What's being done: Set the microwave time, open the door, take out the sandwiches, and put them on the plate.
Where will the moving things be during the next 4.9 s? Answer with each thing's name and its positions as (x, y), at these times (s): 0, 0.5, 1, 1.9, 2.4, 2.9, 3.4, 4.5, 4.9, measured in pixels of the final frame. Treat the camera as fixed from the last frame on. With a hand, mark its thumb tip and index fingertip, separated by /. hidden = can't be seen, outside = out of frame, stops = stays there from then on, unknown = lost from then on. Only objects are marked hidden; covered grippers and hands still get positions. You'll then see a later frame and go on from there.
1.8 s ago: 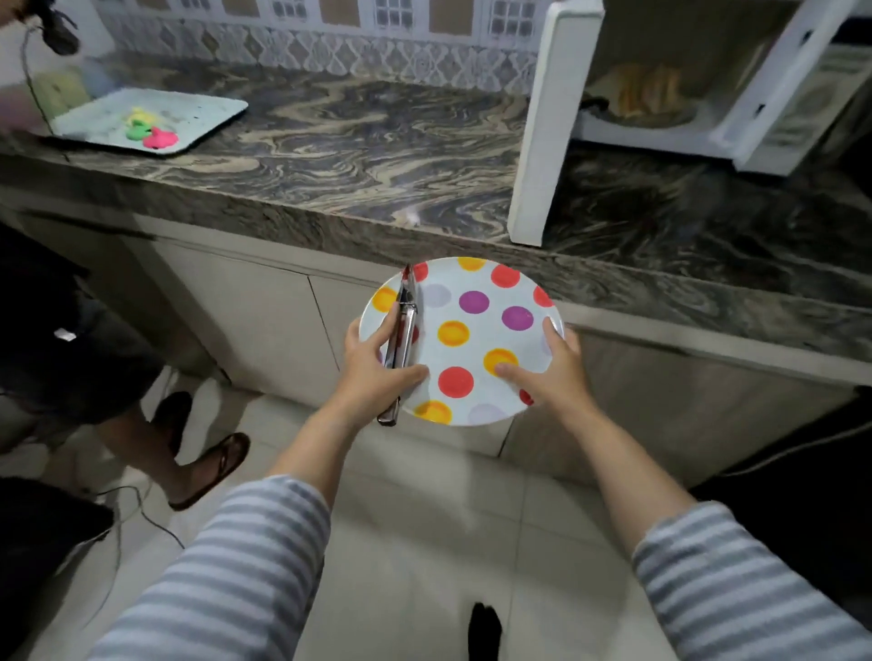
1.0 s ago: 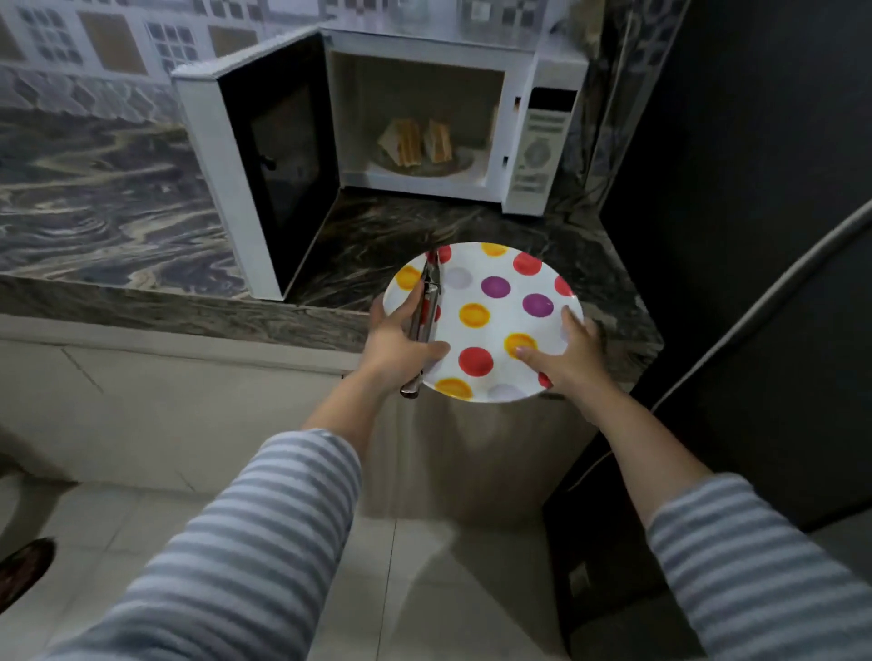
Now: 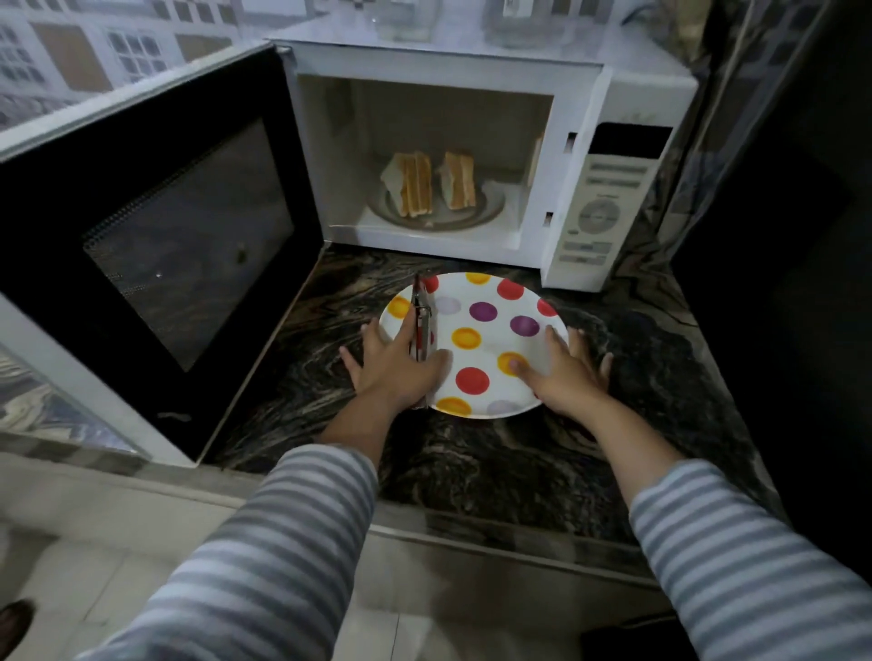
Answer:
metal tongs: (422, 334) (433, 339) (453, 320) (487, 346) (484, 340) (475, 341) (462, 271) (421, 204) (464, 267)
triangular sandwich half: (409, 184) (409, 184) (409, 184) (409, 184) (409, 184) (409, 184) (409, 184) (411, 182) (451, 241)
left hand: (450, 349)/(418, 307) (397, 358)/(390, 322) (396, 358)/(389, 323) (467, 351)/(473, 333) (472, 351)/(477, 324) (445, 342)/(453, 316) (403, 339)/(378, 294) (399, 346)/(378, 300) (400, 348)/(379, 305)
right hand: (507, 356)/(548, 323) (432, 332)/(452, 332) (460, 337)/(474, 339) (505, 350)/(503, 334) (468, 344)/(477, 319) (494, 348)/(502, 316) (472, 290)/(492, 295) (424, 204)/(444, 207) (468, 285)/(486, 302)

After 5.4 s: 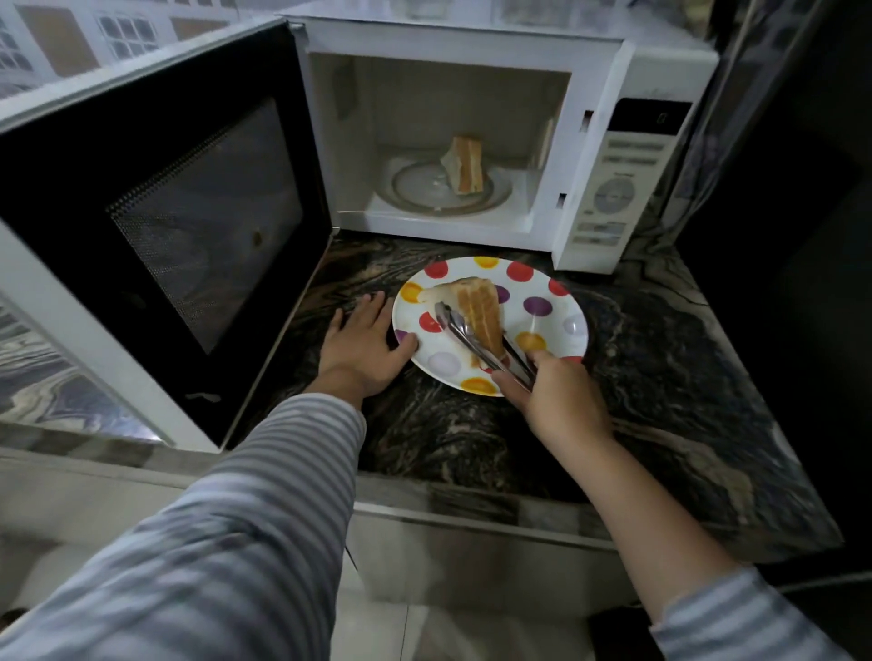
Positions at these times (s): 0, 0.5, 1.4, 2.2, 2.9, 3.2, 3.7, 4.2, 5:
metal tongs: (490, 349) (502, 286) (466, 177) (528, 229) (552, 334) (588, 281) (495, 307) (493, 371) (436, 335)
triangular sandwich half: (463, 165) (463, 165) (466, 160) (517, 201) (541, 300) (545, 317) stops
left hand: (414, 332)/(390, 293) (413, 332)/(390, 292) (411, 316)/(392, 287) (411, 323)/(394, 285) (424, 338)/(407, 293) (428, 339)/(404, 290) (471, 327)/(479, 280) (452, 395)/(442, 342) (424, 366)/(399, 324)
right hand: (494, 363)/(521, 355) (501, 312)/(530, 323) (472, 187)/(487, 198) (536, 248)/(549, 268) (558, 352)/(577, 356) (588, 307)/(611, 312) (491, 316)/(502, 313) (535, 386)/(572, 406) (454, 361)/(473, 358)

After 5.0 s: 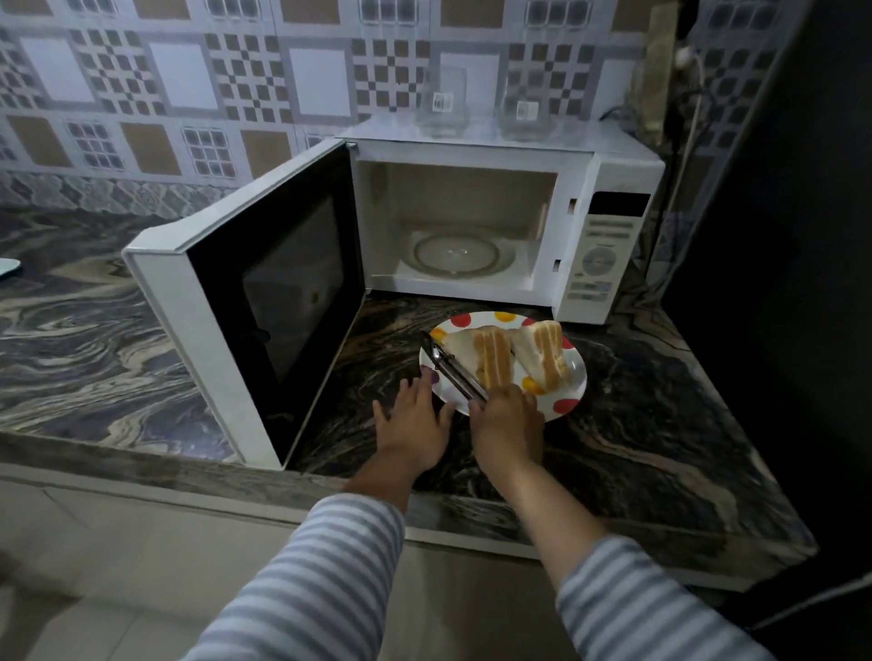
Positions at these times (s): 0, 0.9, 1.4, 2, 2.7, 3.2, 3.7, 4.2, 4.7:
white polka-dot plate: (503, 365) (502, 373) (508, 368) (471, 481) outside (1, 621) (102, 399) (200, 338) (210, 346)
metal tongs: (458, 373) (450, 372) (462, 366) (384, 522) outside outside outside (91, 326) (111, 329)
triangular sandwich half: (486, 354) (486, 354) (490, 348) (435, 472) outside outside (36, 385) (163, 321) (180, 330)
triangular sandwich half: (542, 353) (542, 353) (562, 346) (531, 513) outside outside (65, 398) (196, 329) (217, 339)
left hand: (448, 399)/(426, 365) (447, 351)/(436, 340) (464, 348)/(450, 337) (401, 464)/(385, 439) outside outside outside/(18, 374) (134, 313)/(134, 309) (143, 317)/(150, 311)
right hand: (474, 394)/(489, 393) (569, 372)/(566, 345) (561, 363)/(565, 339) (547, 469)/(546, 421) outside/(305, 628) (50, 613)/(110, 507) (137, 393)/(167, 344) (228, 330)/(256, 301) (254, 348)/(268, 313)

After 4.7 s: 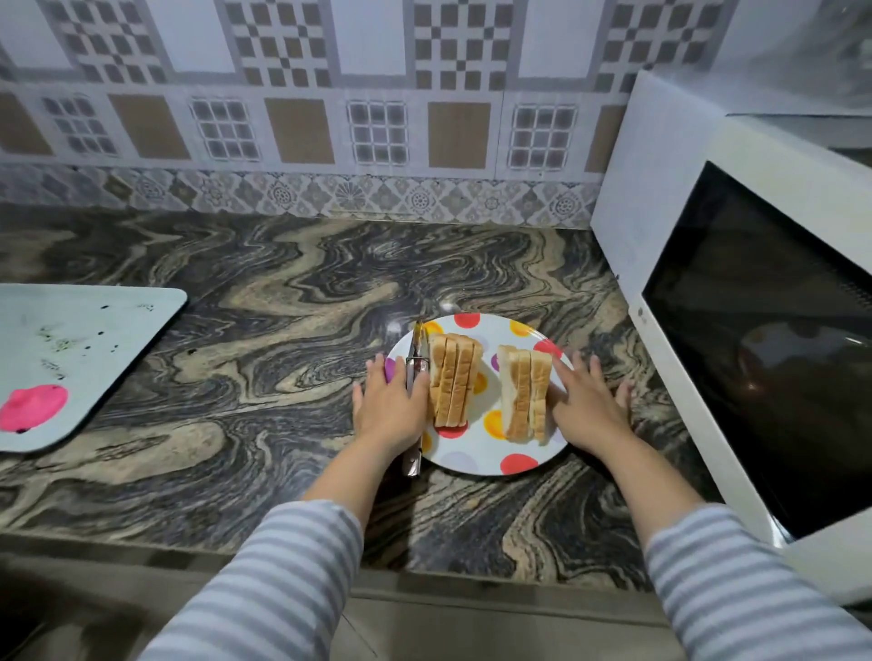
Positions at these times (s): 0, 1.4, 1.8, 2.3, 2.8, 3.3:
white polka-dot plate: (480, 394) (468, 372) stops
metal tongs: (416, 395) (445, 370) hidden hidden hidden hidden
triangular sandwich half: (454, 379) (443, 355) stops
triangular sandwich half: (525, 393) (476, 373) stops
white microwave door with dark window: (770, 348) (827, 359) outside (837, 247) (818, 240) (818, 239)
left hand: (422, 369)/(400, 354) outside outside outside outside outside
right hand: (558, 398)/(553, 348) outside outside outside outside outside

